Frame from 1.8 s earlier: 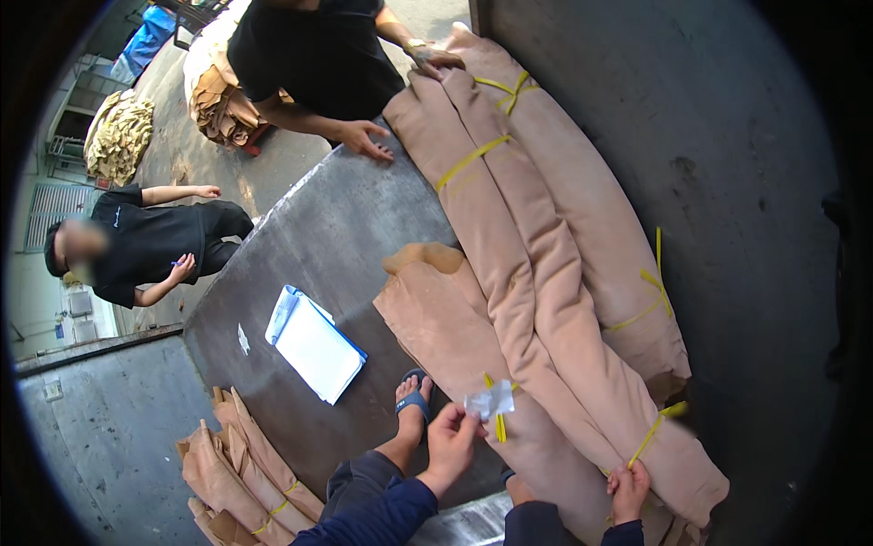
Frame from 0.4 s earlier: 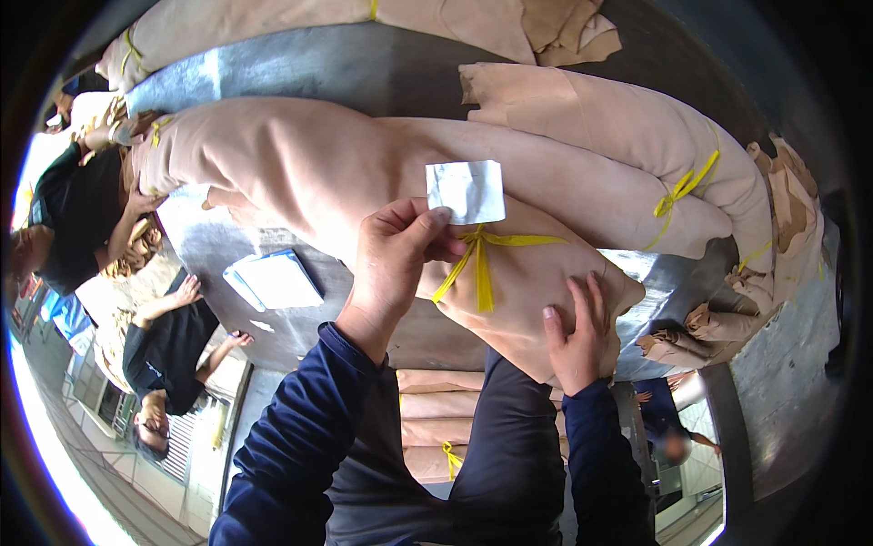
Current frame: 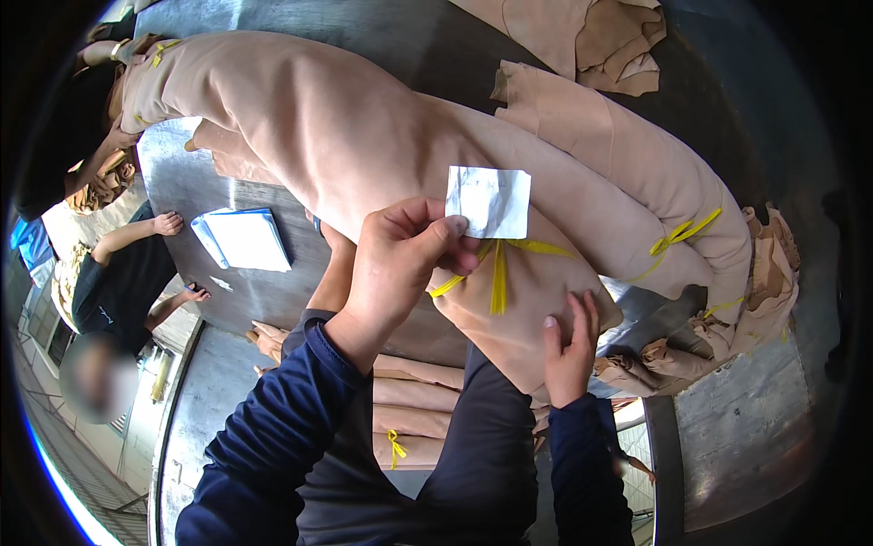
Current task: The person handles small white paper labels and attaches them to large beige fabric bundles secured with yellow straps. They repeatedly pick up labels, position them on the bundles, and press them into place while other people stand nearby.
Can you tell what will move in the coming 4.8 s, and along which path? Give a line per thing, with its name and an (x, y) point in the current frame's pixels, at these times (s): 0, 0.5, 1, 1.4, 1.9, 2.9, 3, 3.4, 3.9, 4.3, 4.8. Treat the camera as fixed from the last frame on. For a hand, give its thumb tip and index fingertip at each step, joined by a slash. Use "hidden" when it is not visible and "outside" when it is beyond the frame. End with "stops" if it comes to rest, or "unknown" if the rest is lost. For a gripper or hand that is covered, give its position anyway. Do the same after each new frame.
small white paper label: (488, 202) (477, 200) (484, 214) (492, 218) (479, 218) (458, 218) (457, 221) (450, 219) (449, 221) (451, 220) (453, 231)
left hand: (457, 219)/(466, 225) (448, 214)/(454, 224) (454, 230)/(462, 237) (455, 238)/(468, 244) (431, 242)/(455, 241) (408, 212)/(428, 215) (410, 212)/(426, 216) (400, 209)/(414, 216) (398, 212)/(412, 217) (404, 211)/(414, 216) (429, 229)/(439, 230)
right hand: (551, 322)/(572, 298) (551, 323)/(574, 297) (526, 254)/(522, 230) (497, 230)/(486, 223) (487, 230)/(474, 224) (470, 225)/(458, 214) (469, 227)/(457, 216) (468, 227)/(452, 219) (482, 230)/(461, 225) (488, 219)/(464, 219) (484, 235)/(467, 237)

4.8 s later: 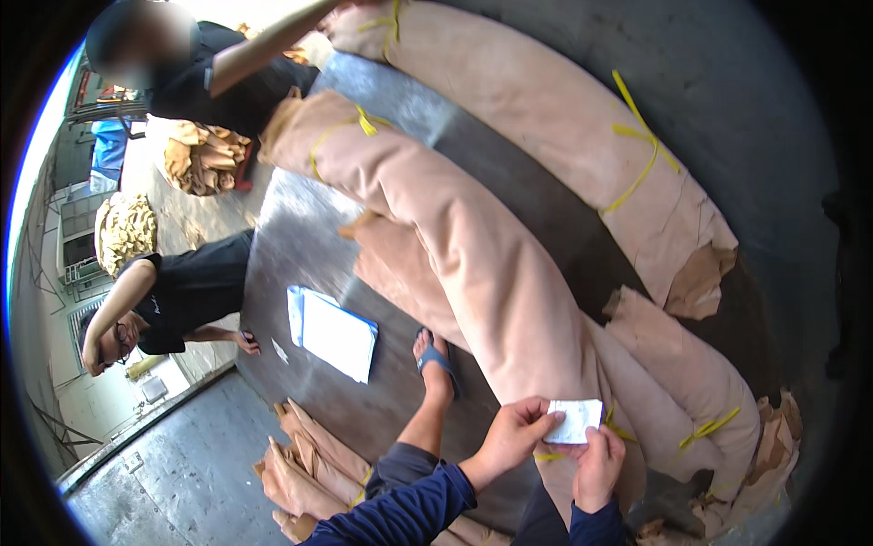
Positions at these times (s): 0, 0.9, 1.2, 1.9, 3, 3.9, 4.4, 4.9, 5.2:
small white paper label: (573, 420) (429, 518) (432, 515) (391, 370) (292, 109) (342, 132) (351, 141) (351, 150) (352, 152)
long beige bundle with yellow straps: (471, 253) (472, 239) (472, 236) (427, 188) (447, 189) (465, 201) (478, 204) (465, 199) (457, 197)
left hand: (560, 416)/(563, 417) (417, 517)/(413, 513) (419, 516)/(414, 511) (371, 375)/(378, 379) (284, 131)/(275, 118) (338, 160)/(320, 133) (347, 170)/(329, 142) (349, 177)/(331, 148) (349, 180)/(331, 151)

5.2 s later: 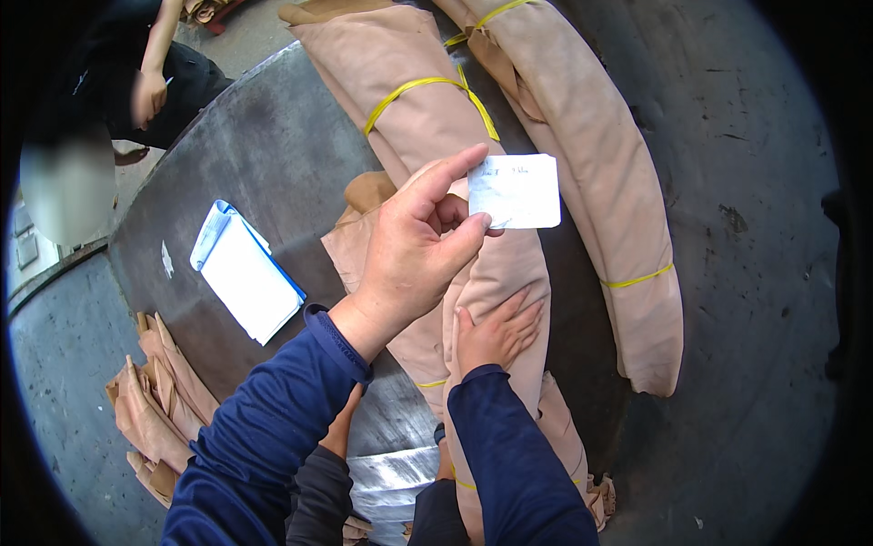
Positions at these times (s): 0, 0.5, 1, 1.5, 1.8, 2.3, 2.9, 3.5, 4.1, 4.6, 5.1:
small white paper label: (514, 191) (436, 138) (436, 94) (432, 123) (425, 192) (406, 367) hidden hidden (329, 514) (369, 362) (377, 310)
long beige bundle with yellow straps: (483, 232) (473, 219) (468, 208) (472, 209) (475, 211) (479, 213) (478, 224) (478, 225) (474, 216) (490, 240) (480, 226)
left hand: (484, 219)/(479, 151) (416, 145)/(412, 122) (412, 100)/(406, 77) (412, 133)/(407, 108) (406, 204)/(400, 175) (395, 377)/(390, 349) (325, 519)/(328, 497) (387, 373)/(388, 346) (310, 519)/(319, 499) (351, 371)/(336, 341) (360, 320)/(353, 297)

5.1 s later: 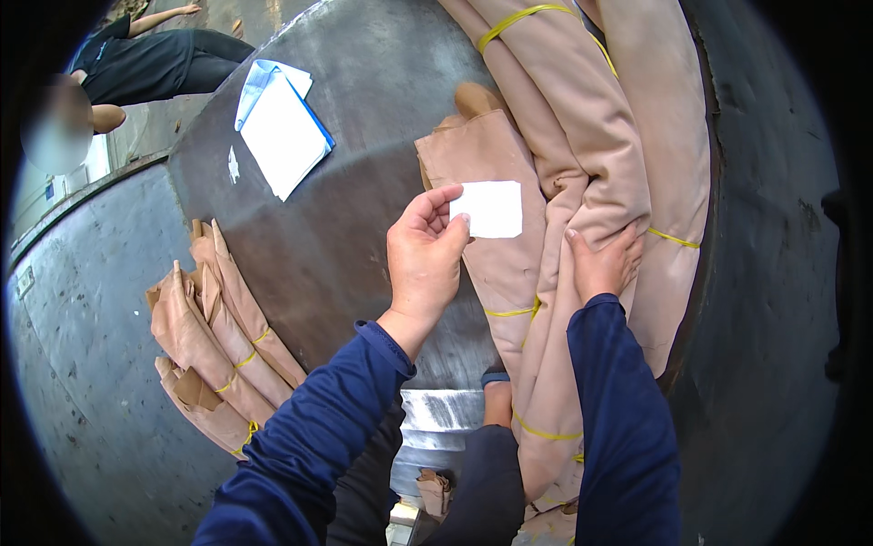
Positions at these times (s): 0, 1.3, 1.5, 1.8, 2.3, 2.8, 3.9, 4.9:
small white paper label: (487, 209) (499, 187) (502, 188) (508, 190) (509, 192) (509, 194) (520, 203) (519, 204)
left hand: (466, 216)/(460, 191) (482, 215)/(464, 168) (483, 216)/(468, 166) (490, 218)/(472, 164) (488, 218)/(468, 168) (489, 220)/(468, 169) (501, 227)/(478, 174) (498, 228)/(477, 178)

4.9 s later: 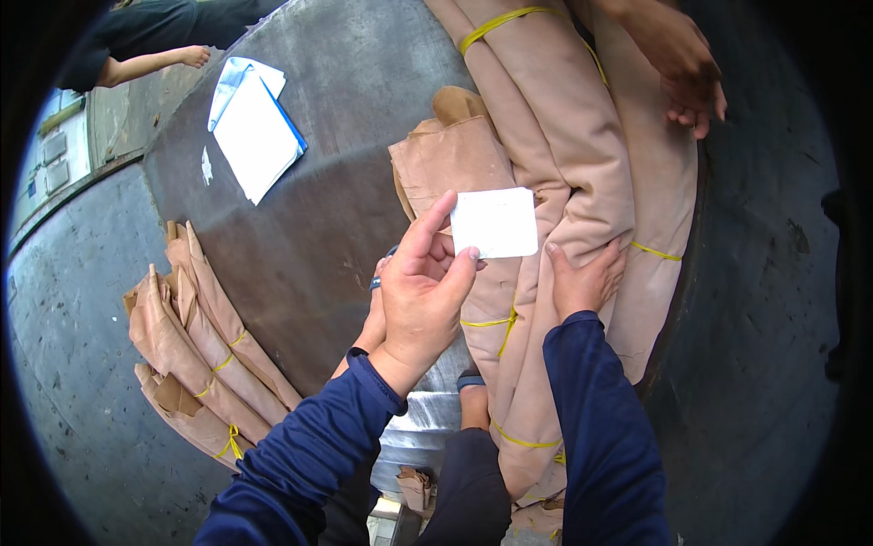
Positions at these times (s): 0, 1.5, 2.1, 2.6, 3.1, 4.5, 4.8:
small white paper label: (495, 224) (503, 107) (493, 126) (440, 314) (456, 433) (369, 461) (451, 452)
long beige bundle with yellow straps: (577, 161) (556, 160) (581, 175) (571, 228) (576, 288) (573, 379) (573, 379)
left hand: (472, 250)/(451, 195) (484, 106)/(438, 80) (475, 120)/(425, 91) (423, 327)/(386, 279) (437, 438)/(425, 397) (349, 466)/(349, 460) (439, 455)/(441, 447)
right hand: (554, 247)/(623, 237) (543, 253)/(612, 240) (549, 245)/(620, 233) (537, 298)/(598, 262) (535, 430)/(582, 413) (465, 466)/(465, 464) (526, 451)/(530, 452)

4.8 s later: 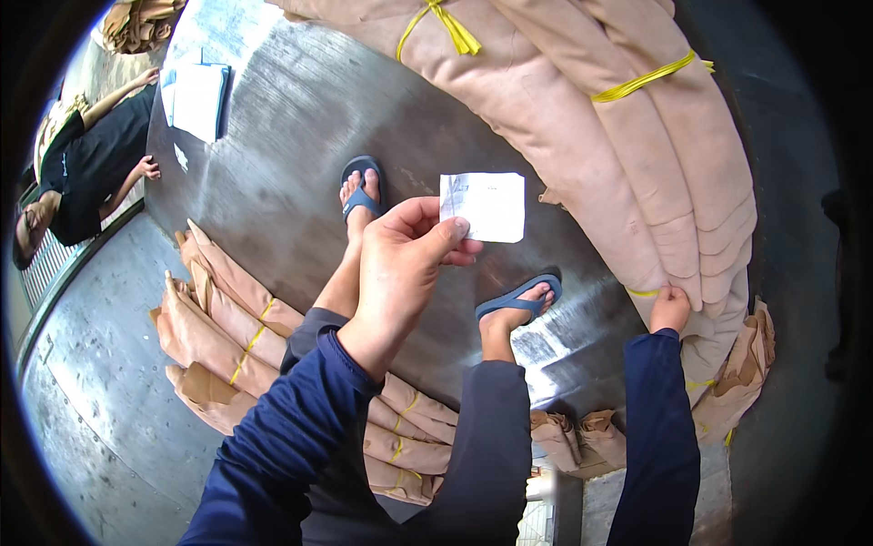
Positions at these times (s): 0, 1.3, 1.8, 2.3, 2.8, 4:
small white paper label: (483, 207) (457, 222) (460, 214) stops
left hand: (459, 218)/(464, 212) (436, 235)/(443, 231) (431, 232)/(446, 225) (429, 238)/(445, 232) (430, 239)/(449, 227) (443, 238)/(453, 229)
right hand: (662, 282)/(669, 285) (640, 243)/(632, 252) stops

